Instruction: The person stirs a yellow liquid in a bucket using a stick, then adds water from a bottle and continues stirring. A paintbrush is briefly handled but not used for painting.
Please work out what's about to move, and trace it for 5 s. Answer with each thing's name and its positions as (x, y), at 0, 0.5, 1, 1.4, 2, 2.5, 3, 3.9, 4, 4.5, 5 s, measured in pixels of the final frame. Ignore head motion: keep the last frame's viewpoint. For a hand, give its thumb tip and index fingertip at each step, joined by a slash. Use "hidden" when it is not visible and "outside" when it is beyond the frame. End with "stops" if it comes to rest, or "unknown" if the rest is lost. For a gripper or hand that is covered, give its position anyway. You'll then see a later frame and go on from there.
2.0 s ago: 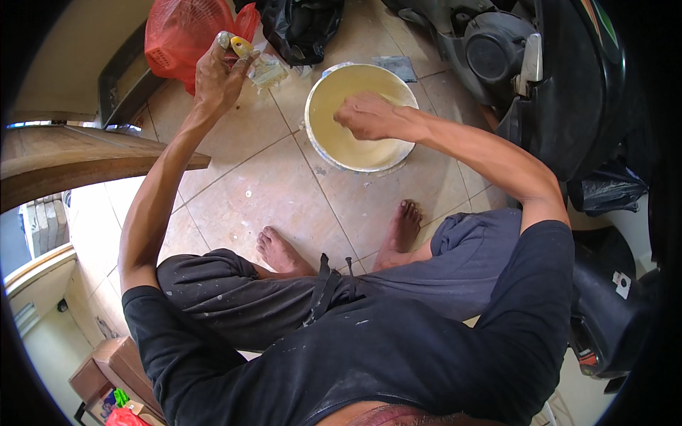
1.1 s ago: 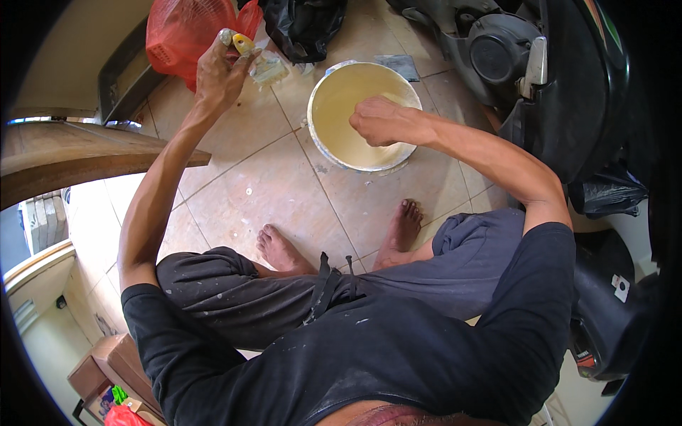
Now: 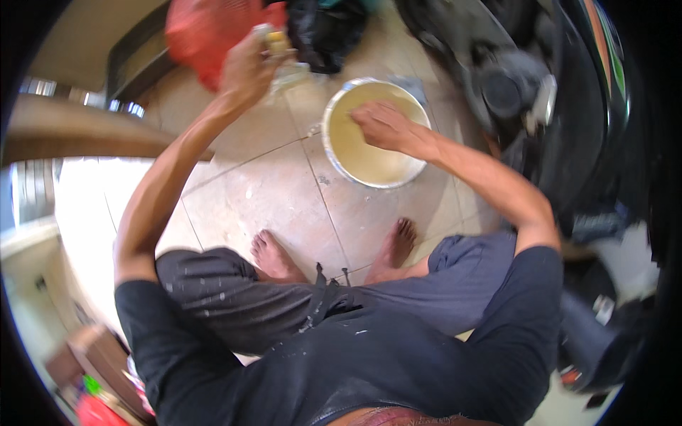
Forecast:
thin stirring stick: hidden hidden hidden hidden hidden hidden hidden (363, 147) (363, 147) (361, 145) (352, 132)
right hand: (365, 124)/(363, 124) (368, 129)/(369, 120) (379, 119)/(379, 119) (374, 133)/(380, 131) (378, 121)/(380, 116) (378, 125)/(379, 120) (379, 122)/(377, 118) (372, 139)/(369, 137) (382, 135)/(381, 132) (371, 136)/(367, 134) (366, 135)/(369, 133)

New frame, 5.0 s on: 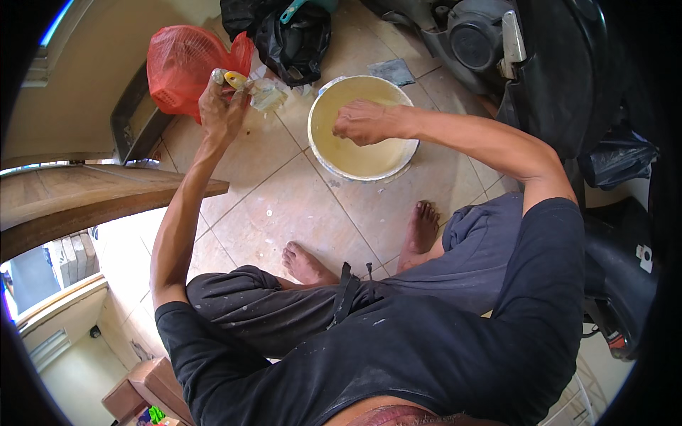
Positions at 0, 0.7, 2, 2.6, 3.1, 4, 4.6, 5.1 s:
thin stirring stick: (338, 133) hidden hidden (336, 130) (341, 132) (343, 124) (345, 119) (343, 110)
left hand: (247, 85)/(237, 79) (247, 86)/(235, 82) (247, 83)/(235, 79) (247, 83)/(236, 79) (249, 83)/(236, 79) (253, 85)/(240, 81) (261, 76)/(245, 72) (258, 76)/(241, 73)
right hand: (352, 131)/(354, 129) (364, 121)/(366, 120) (352, 127)/(351, 123) (352, 127)/(351, 127) (353, 128)/(353, 128) (357, 120)/(344, 118) (355, 117)/(349, 120) (360, 109)/(349, 112)

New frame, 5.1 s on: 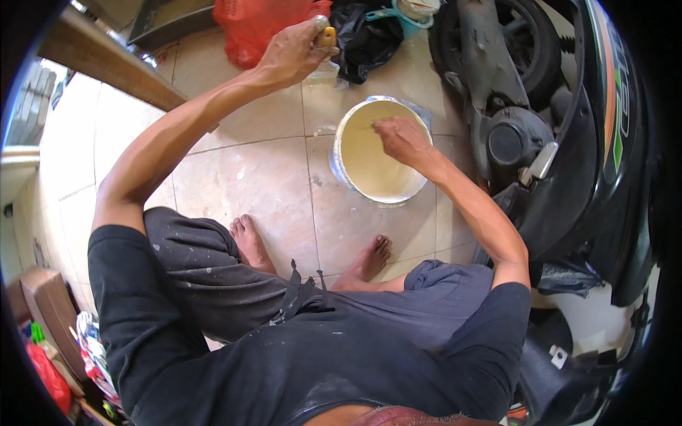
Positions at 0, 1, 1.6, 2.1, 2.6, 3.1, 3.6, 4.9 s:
thin stirring stick: (374, 126) hidden (363, 133) (365, 128) (367, 128) (368, 127) hidden (374, 156)
left hand: (338, 49)/(324, 35) (330, 50)/(317, 39) (329, 50)/(319, 38) (324, 50)/(319, 38) (324, 51)/(318, 38) (324, 50)/(318, 38) (329, 52)/(319, 41) (329, 53)/(319, 41)
right hand: (389, 134)/(377, 130) (385, 131)/(385, 133) (377, 143)/(377, 142) (381, 136)/(376, 135) (385, 134)/(385, 135) (382, 137)/(376, 135) (384, 135)/(385, 135) (387, 155)/(385, 154)

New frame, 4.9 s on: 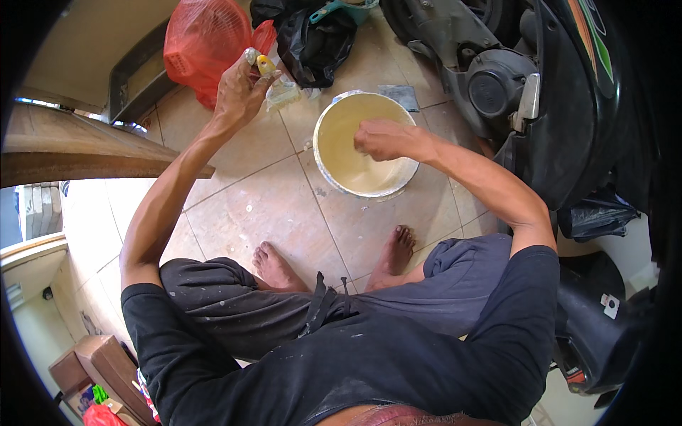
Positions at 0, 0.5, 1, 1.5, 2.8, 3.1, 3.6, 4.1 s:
right hand: (374, 147)/(372, 147) (370, 145)/(368, 148) (370, 144)/(370, 146) (369, 145)/(363, 146) (367, 127)/(364, 125) (374, 141)/(369, 143) stops

